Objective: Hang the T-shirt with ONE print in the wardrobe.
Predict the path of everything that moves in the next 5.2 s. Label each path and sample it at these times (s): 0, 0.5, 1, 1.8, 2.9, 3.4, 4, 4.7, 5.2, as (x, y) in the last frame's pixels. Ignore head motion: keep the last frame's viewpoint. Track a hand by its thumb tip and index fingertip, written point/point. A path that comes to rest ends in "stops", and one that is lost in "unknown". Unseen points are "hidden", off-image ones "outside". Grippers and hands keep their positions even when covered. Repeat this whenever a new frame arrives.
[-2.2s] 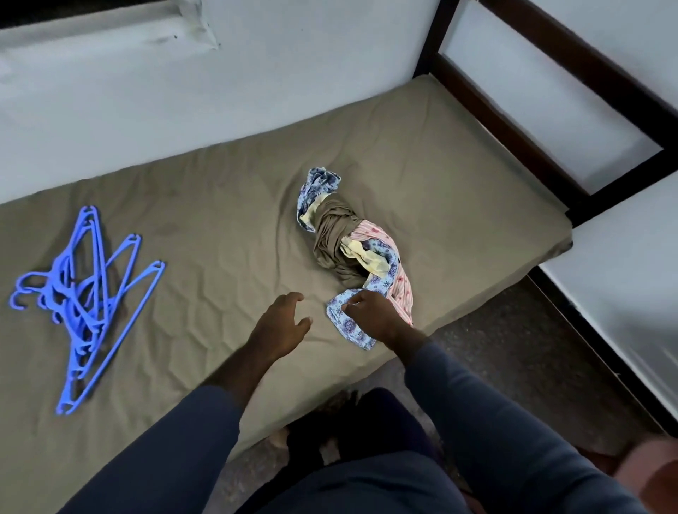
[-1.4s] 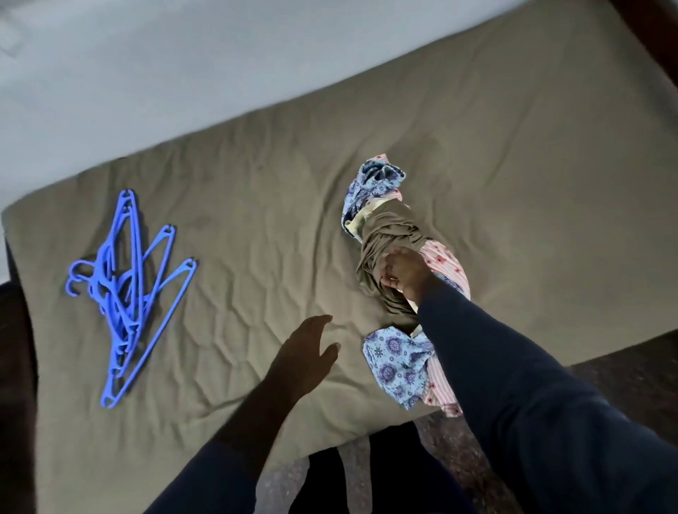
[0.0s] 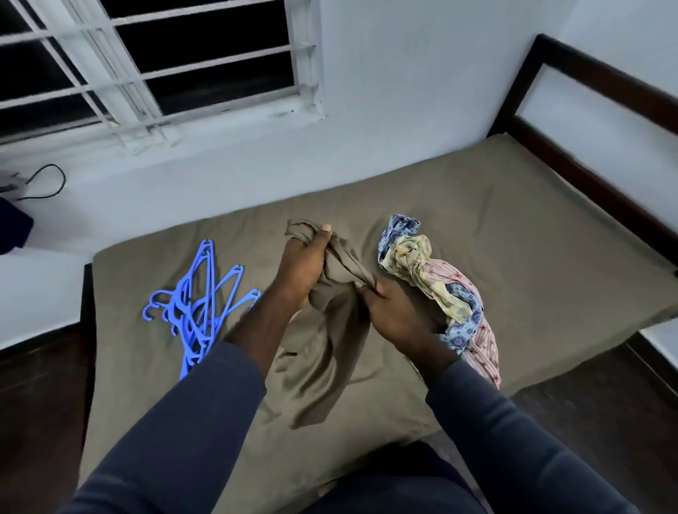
olive T-shirt with orange ONE print: (331, 318) (348, 281) (343, 293) (339, 322) (319, 299) (361, 334) (355, 297) (382, 199) (440, 164)
left hand: (328, 227)/(338, 241) (316, 230)/(323, 234) (383, 236)/(386, 252) (352, 291)/(355, 291) (294, 250)/(289, 232) (337, 266)/(327, 268) (280, 224)/(269, 226) (255, 1)/(262, 24) outside
right hand: (356, 280)/(346, 286) (369, 290)/(379, 300) (371, 278)/(381, 257) (360, 258)/(346, 253) (368, 261)/(370, 261) (350, 287)/(359, 267) (425, 240)/(434, 240) (508, 41)/(520, 45) outside

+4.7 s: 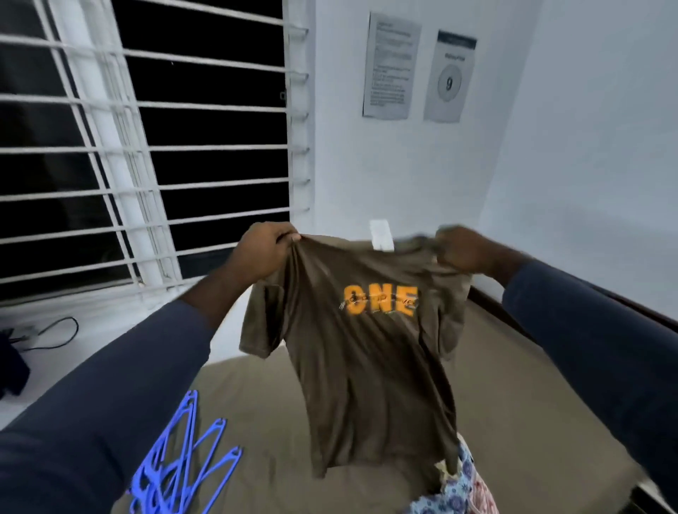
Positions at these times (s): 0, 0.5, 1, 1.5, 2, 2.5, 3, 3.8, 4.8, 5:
olive T-shirt with orange ONE print: (369, 344) (386, 314) (401, 369) (393, 379) (384, 465) (353, 496) (323, 491) (315, 479) (317, 500) (315, 501)
left hand: (295, 237)/(296, 245) (302, 231)/(292, 236) (282, 235)/(285, 233) (268, 240)/(267, 230) (244, 373)/(242, 370) (239, 431)/(226, 431) (267, 410)/(260, 409) outside outside outside
right hand: (431, 255)/(438, 256) (531, 192)/(516, 188) (601, 219)/(574, 217) (588, 231)/(570, 234) (514, 398)/(548, 402) (433, 390)/(436, 385) (353, 400)/(358, 395) outside/(339, 506) outside outside

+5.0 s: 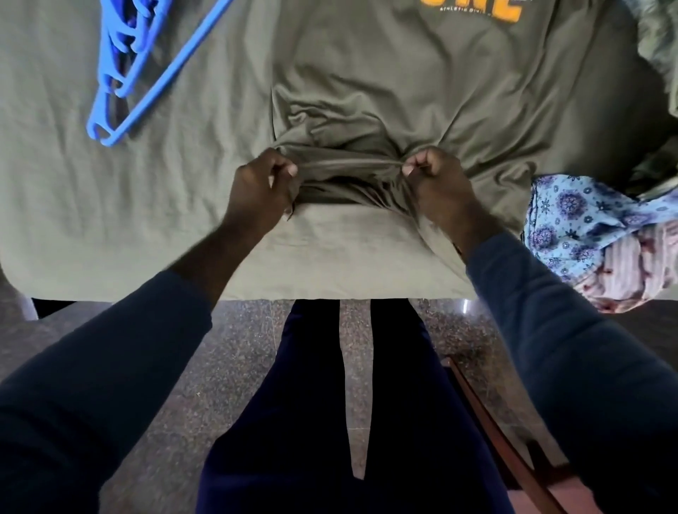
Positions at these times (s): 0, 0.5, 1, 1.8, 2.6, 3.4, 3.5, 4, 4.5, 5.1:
olive T-shirt with orange ONE print: (408, 90) (410, 88) (407, 85) (410, 86) (437, 52) (437, 52) (437, 52) (437, 52) (437, 52) (416, 59)
blue plastic hanger: outside outside outside outside outside outside outside outside (405, 59) (391, 267)
left hand: (288, 166)/(287, 175) (255, 167)/(254, 145) (266, 155)/(273, 164) (239, 155)/(243, 176) (220, 151)/(208, 127) (148, 38)/(140, 11) (146, 35)/(135, 12) outside (259, 147)/(267, 136) (305, 190)/(309, 154)
right hand: (408, 164)/(404, 165) (503, 162)/(504, 147) (508, 164)/(498, 161) (530, 158)/(523, 155) (350, 153)/(359, 129) (172, 13)/(162, 17) (158, 1)/(159, 7) (154, 5)/(148, 4) (387, 110)/(388, 112) (403, 294)/(402, 300)

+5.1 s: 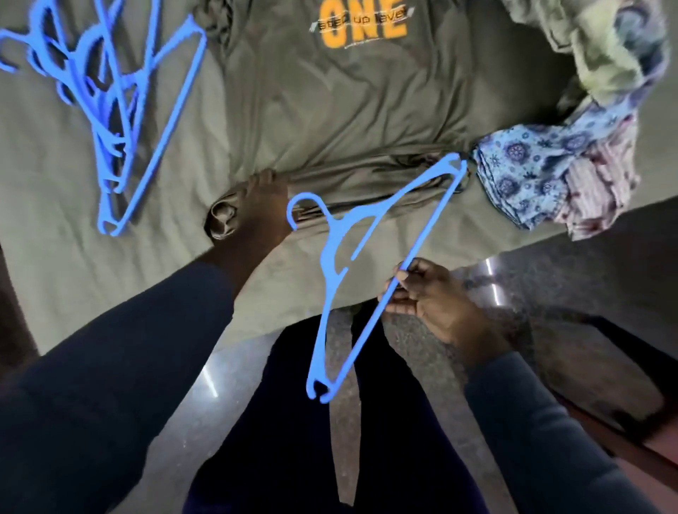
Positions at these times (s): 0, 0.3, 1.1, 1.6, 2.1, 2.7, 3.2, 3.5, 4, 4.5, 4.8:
olive T-shirt with orange ONE print: (344, 90) (347, 107) (351, 116) (354, 121) (344, 106) (340, 99) (341, 111) (340, 112) (349, 114) (345, 111) (345, 111)
blue plastic hanger: (373, 249) (376, 288) (361, 230) (365, 214) (391, 198) (428, 204) (428, 204) (428, 204) hidden hidden hidden
left hand: (286, 218)/(280, 188) (288, 196)/(280, 184) (282, 191)/(275, 194) (274, 195)/(271, 194) (342, 190)/(333, 169) (386, 152)/(384, 150) (389, 199)/(393, 194) (416, 192)/(421, 185) (365, 219)/(362, 201) (364, 218)/(369, 193) (380, 216)/(367, 193)
right hand: (397, 274)/(396, 277) (396, 300)/(395, 302) (363, 256)/(367, 259) (346, 217)/(346, 214) (360, 210)/(352, 213) (459, 192)/(472, 177) (483, 191)/(479, 187) (444, 192)/(434, 172) (475, 221)/(467, 203) (456, 214)/(459, 190) (451, 206)/(456, 195)

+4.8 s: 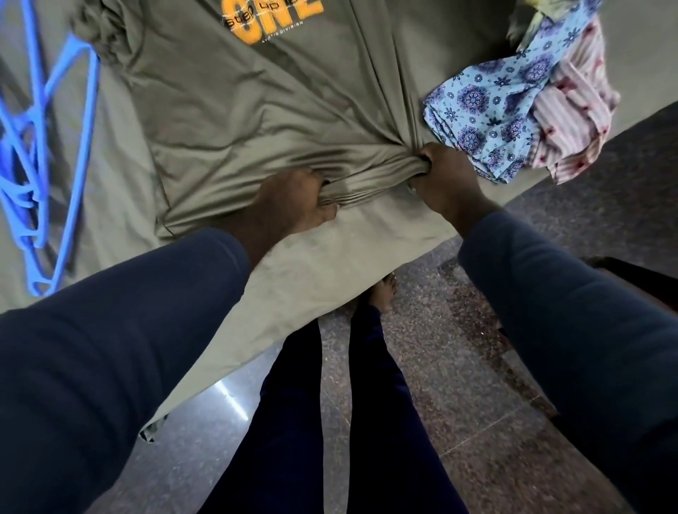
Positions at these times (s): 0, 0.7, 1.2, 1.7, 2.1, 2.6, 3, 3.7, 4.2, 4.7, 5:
olive T-shirt with orange ONE print: (281, 101) (281, 80) (255, 80) (253, 92) (248, 102) (253, 94) (260, 128) (258, 119) (251, 136) (248, 155) (245, 155)
blue plastic hanger: (361, 180) (361, 180) (361, 180) (361, 180) (361, 180) (361, 180) (361, 180) (361, 180) (361, 180) (361, 180) (171, 81)
left hand: (336, 206)/(317, 184) (293, 157)/(279, 145) (251, 274)/(246, 270) (161, 227)/(154, 234) (174, 273)/(158, 284) (184, 218)/(175, 219) (178, 302)/(170, 300) (204, 192)/(197, 195) (174, 173)/(164, 180) (109, 156)/(103, 166) (162, 152)/(115, 118)
right hand: (412, 177)/(416, 164) (437, 175)/(429, 161) (340, 210)/(323, 172) (270, 198)/(269, 186) (269, 205)/(268, 203) (314, 166)/(308, 162) (318, 237)/(319, 245) (268, 160)/(258, 168) (227, 68)/(229, 77) (266, 115)/(277, 114) (221, 110)/(211, 93)

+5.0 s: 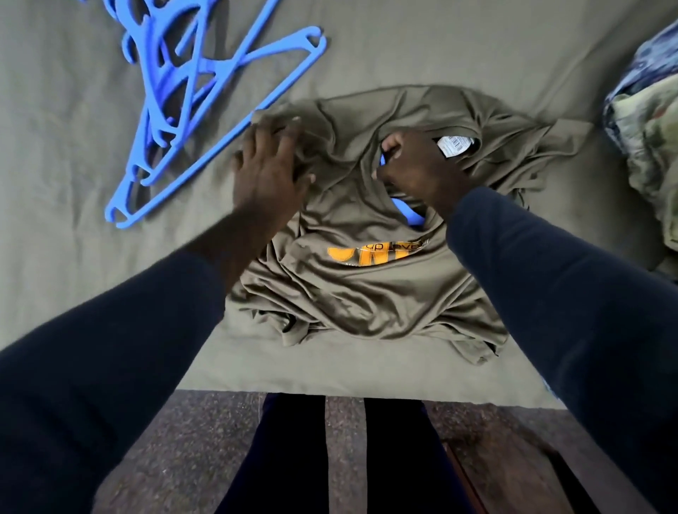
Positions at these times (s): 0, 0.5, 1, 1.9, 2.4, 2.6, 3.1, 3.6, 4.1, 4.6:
olive T-shirt with orange ONE print: (371, 228) (376, 223) (380, 227) (386, 234) (388, 232) (390, 232) (394, 244) (390, 246) stops
blue plastic hanger: (405, 210) (417, 213) (439, 163) (433, 139) (426, 140) (427, 138) (423, 144) (430, 145) (422, 149) (421, 151)
left hand: (307, 180)/(290, 128) (258, 200)/(232, 188) (228, 293)/(221, 296) (283, 296)/(274, 291) (311, 183)/(283, 184) (318, 231)/(306, 226) (297, 268)/(274, 271) (270, 156)/(264, 172) (214, 157)/(209, 173) (317, 140)/(296, 160)
right hand: (378, 178)/(381, 160) (395, 155)/(401, 159) (453, 111)/(448, 119) (476, 78)/(472, 90) (458, 77)/(454, 84) (459, 73)/(457, 80) (466, 59)/(464, 66) (477, 60)/(472, 64) (472, 57)/(470, 58) (470, 61)/(462, 66)

